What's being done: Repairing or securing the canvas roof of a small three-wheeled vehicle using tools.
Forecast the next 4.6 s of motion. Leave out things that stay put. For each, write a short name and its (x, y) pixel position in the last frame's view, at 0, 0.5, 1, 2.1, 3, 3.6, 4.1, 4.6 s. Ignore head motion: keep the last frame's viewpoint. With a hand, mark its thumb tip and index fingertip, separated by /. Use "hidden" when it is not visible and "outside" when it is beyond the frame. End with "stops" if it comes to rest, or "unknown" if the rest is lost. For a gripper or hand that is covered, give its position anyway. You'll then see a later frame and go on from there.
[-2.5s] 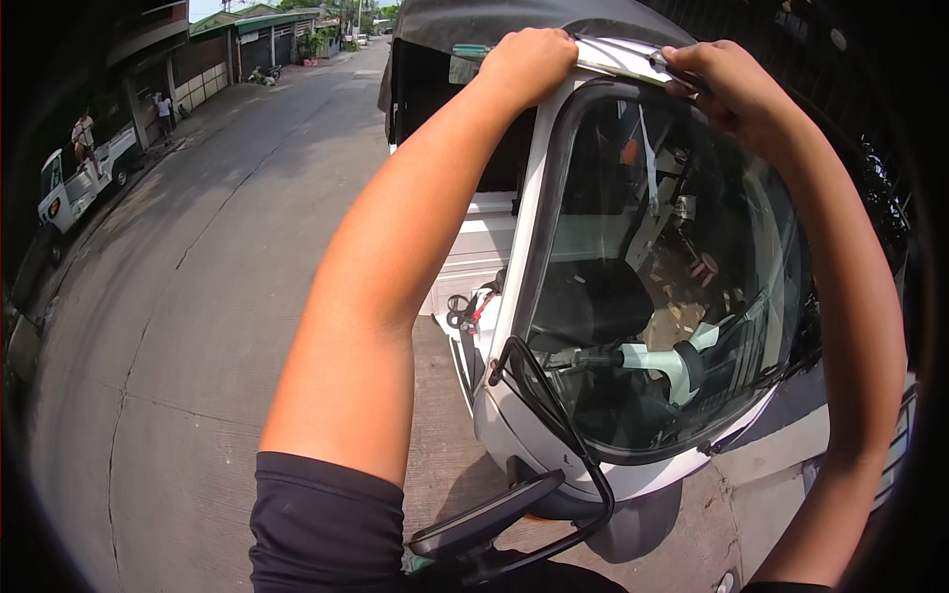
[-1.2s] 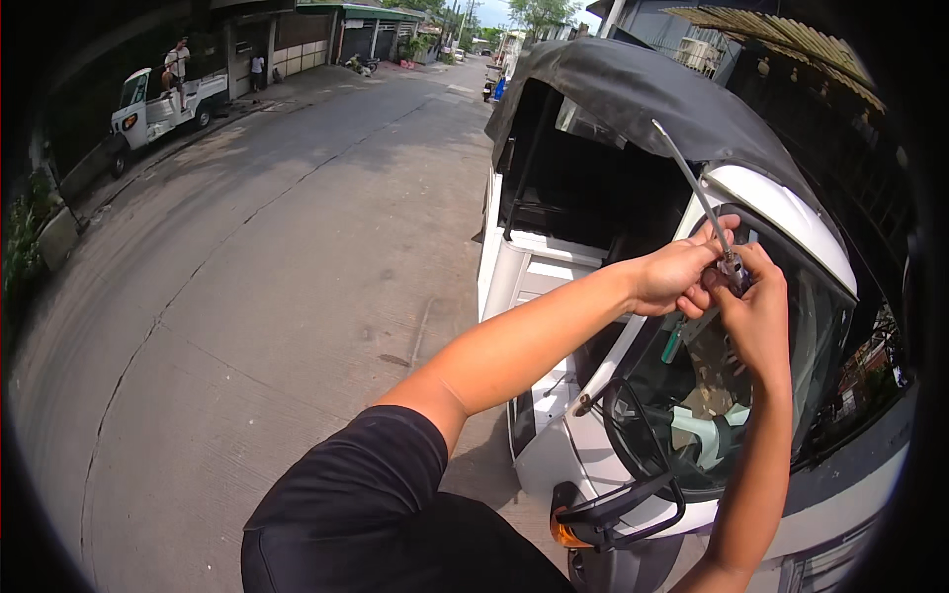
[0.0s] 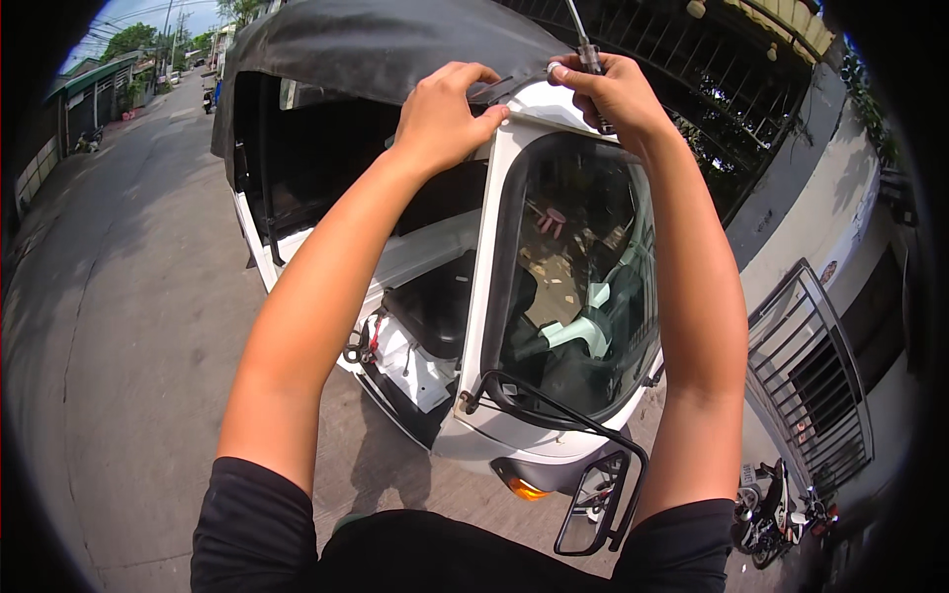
long screwdriver with dark handle: (584, 44) (547, 40) (530, 49) hidden hidden hidden (580, 51) (563, 84)
thin green-handled awl: (489, 87) (406, 134) (399, 114) hidden hidden hidden (497, 47) (495, 61)
black canvas roof cover: (389, 44) (380, 40) (378, 39) (333, 36) (338, 41) (359, 45) (368, 38) (373, 40)
left hand: (504, 105)/(492, 80) (499, 102)/(504, 84) (495, 98)/(509, 85) (512, 72)/(519, 66) (508, 93)/(517, 80) (498, 103)/(505, 86) (515, 78)/(508, 57) (517, 101)/(508, 72)
right hand: (553, 74)/(556, 77) (531, 71)/(529, 70) (530, 72)/(535, 66) (533, 74)/(537, 62) (526, 64)/(551, 53) (528, 73)/(542, 72) (616, 14)/(619, 31) (611, 82)/(636, 94)

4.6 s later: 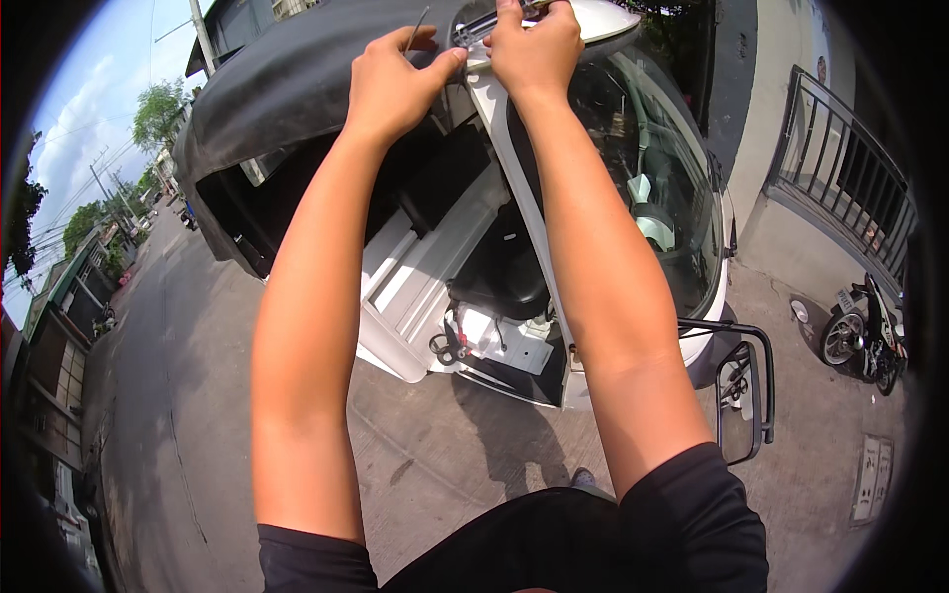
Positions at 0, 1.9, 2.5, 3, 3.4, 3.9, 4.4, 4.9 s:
long screwdriver with dark handle: (494, 19) hidden hidden hidden (747, 445) (758, 402) hidden hidden
black canvas roof cover: (289, 86) (280, 53) stops
left hand: (462, 59)/(433, 38) (526, 533)/(521, 541) (591, 509)/(589, 512) (682, 470)/(671, 476) (708, 490)/(707, 494) (718, 522)/(713, 537) (736, 529)/(733, 530) (780, 498)/(776, 497)
right hand: outside (714, 591)/(716, 587) (728, 542)/(725, 542) (711, 492)/(713, 487) (733, 461)/(733, 461) (755, 410)/(755, 414) (761, 426)/(761, 428) (782, 406)/(780, 408)

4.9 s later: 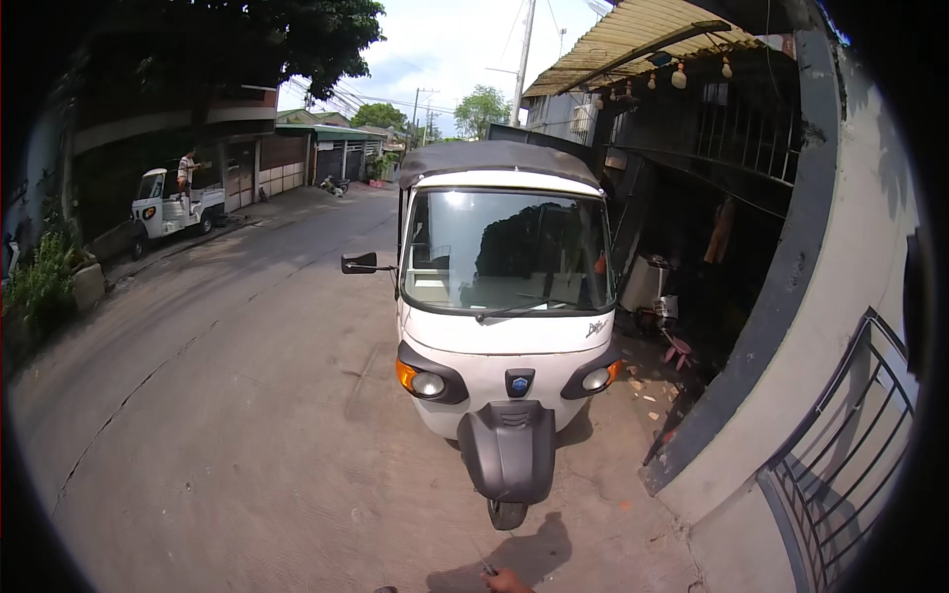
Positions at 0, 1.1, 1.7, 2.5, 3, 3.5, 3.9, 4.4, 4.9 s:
long screwdriver with dark handle: hidden (527, 587) (467, 523) (409, 448) (371, 438) (389, 509) (412, 580) outside (661, 501)
thin green-handled awl: hidden hidden (303, 586) (295, 518) (324, 505) (356, 490) (386, 475) (452, 500) (551, 468)
left hand: (356, 573)/(361, 576) outside (314, 590)/outside (289, 509)/(292, 523) (256, 434)/(257, 441) (329, 458)/(317, 461) (389, 478)/(378, 477) (428, 507)/(429, 512) (634, 503)/(636, 512)
right hand: (479, 572)/(480, 578) outside (461, 561)/(476, 565) (401, 448)/(412, 457) (368, 455)/(377, 459) (392, 553)/(396, 568) (415, 581)/(413, 592) outside (647, 506)/(657, 502)

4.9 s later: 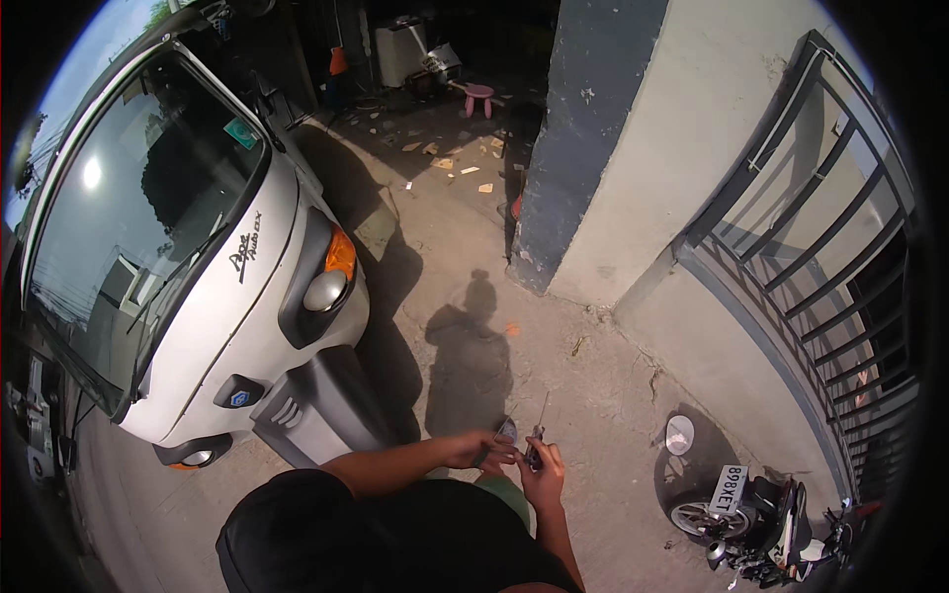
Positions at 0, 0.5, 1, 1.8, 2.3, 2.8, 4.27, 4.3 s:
long screwdriver with dark handle: (537, 436) (450, 311) (466, 171) (419, 106) (451, 82) (426, 88) hidden hidden
thin green-handled awl: (375, 427) (443, 305) hidden hidden hidden hidden hidden hidden
left hand: (500, 442)/(512, 447) (459, 308)/(462, 310) (471, 173)/(467, 180) (415, 98)/(417, 105) (441, 82)/(441, 82) (425, 87)/(419, 92) (450, 70)/(449, 75) (454, 68)/(453, 72)
right hand: (519, 456)/(531, 440) (501, 300)/(498, 295) (471, 162)/(468, 172) (425, 104)/(424, 107) (455, 81)/(452, 84) (489, 84)/(488, 86) (513, 62)/(513, 65) (516, 59)/(516, 62)

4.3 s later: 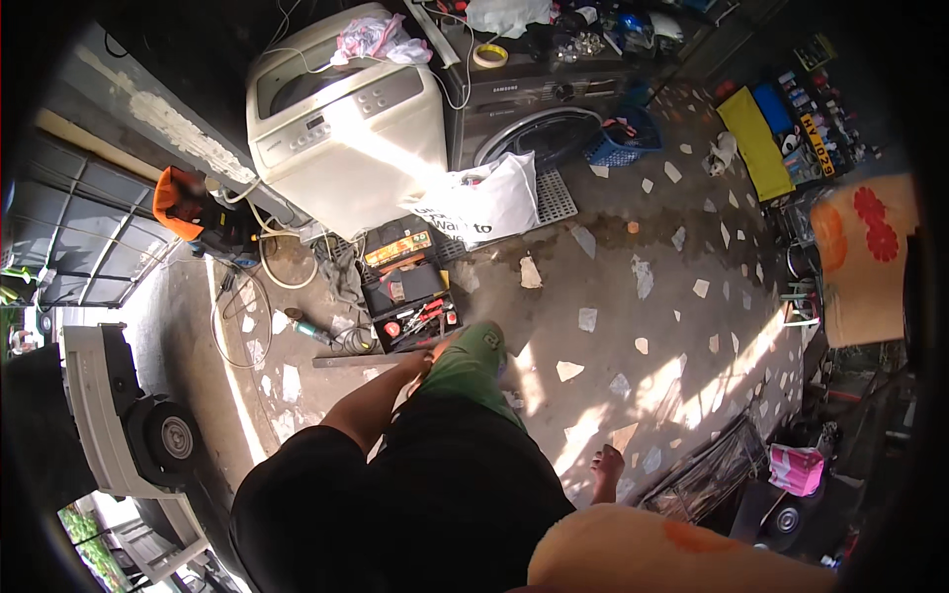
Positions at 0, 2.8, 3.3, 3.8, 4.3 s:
long screwdriver with dark handle: hidden (405, 462) (393, 349) (412, 325) (547, 371)
left hand: (435, 360)/(434, 358) (407, 457)/(419, 469) (403, 341)/(408, 359) (420, 320)/(427, 334) (525, 359)/(524, 365)
right hand: (603, 445)/(598, 445) (544, 131)/(544, 132) (563, 72)/(565, 59) (555, 70)/(567, 69) (553, 46)/(566, 56)

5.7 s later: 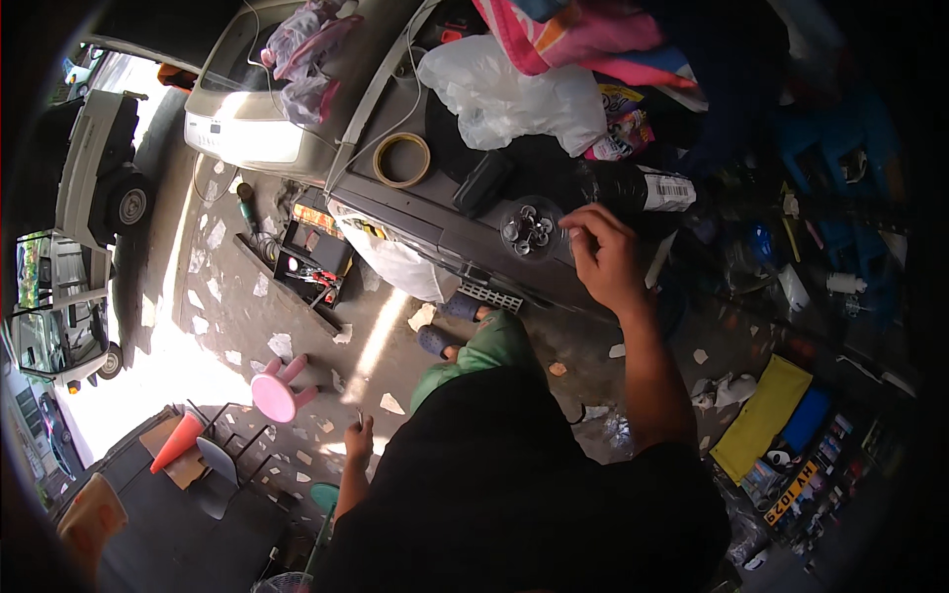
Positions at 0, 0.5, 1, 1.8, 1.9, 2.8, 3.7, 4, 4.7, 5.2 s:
long screwdriver with dark handle: (360, 421) (367, 413) (372, 431) (387, 431) (390, 434) (406, 424) (399, 421) (387, 431) (384, 420) (406, 435)
left hand: (372, 413)/(370, 431) (376, 408)/(381, 425) (381, 420)/(383, 437) (395, 424)/(400, 437) (398, 424)/(403, 435) (408, 416)/(413, 425) (402, 416)/(407, 424) (393, 422)/(399, 434) (390, 414)/(396, 427) (411, 426)/(418, 437)
right hand: (573, 232)/(569, 221) (565, 256)/(554, 241) (574, 258)/(556, 245) (580, 255)/(556, 240) (569, 249)/(554, 239) (575, 232)/(568, 226) (580, 251)/(573, 231) (559, 229)/(565, 215) (563, 227)/(568, 217) (564, 218)/(564, 214)

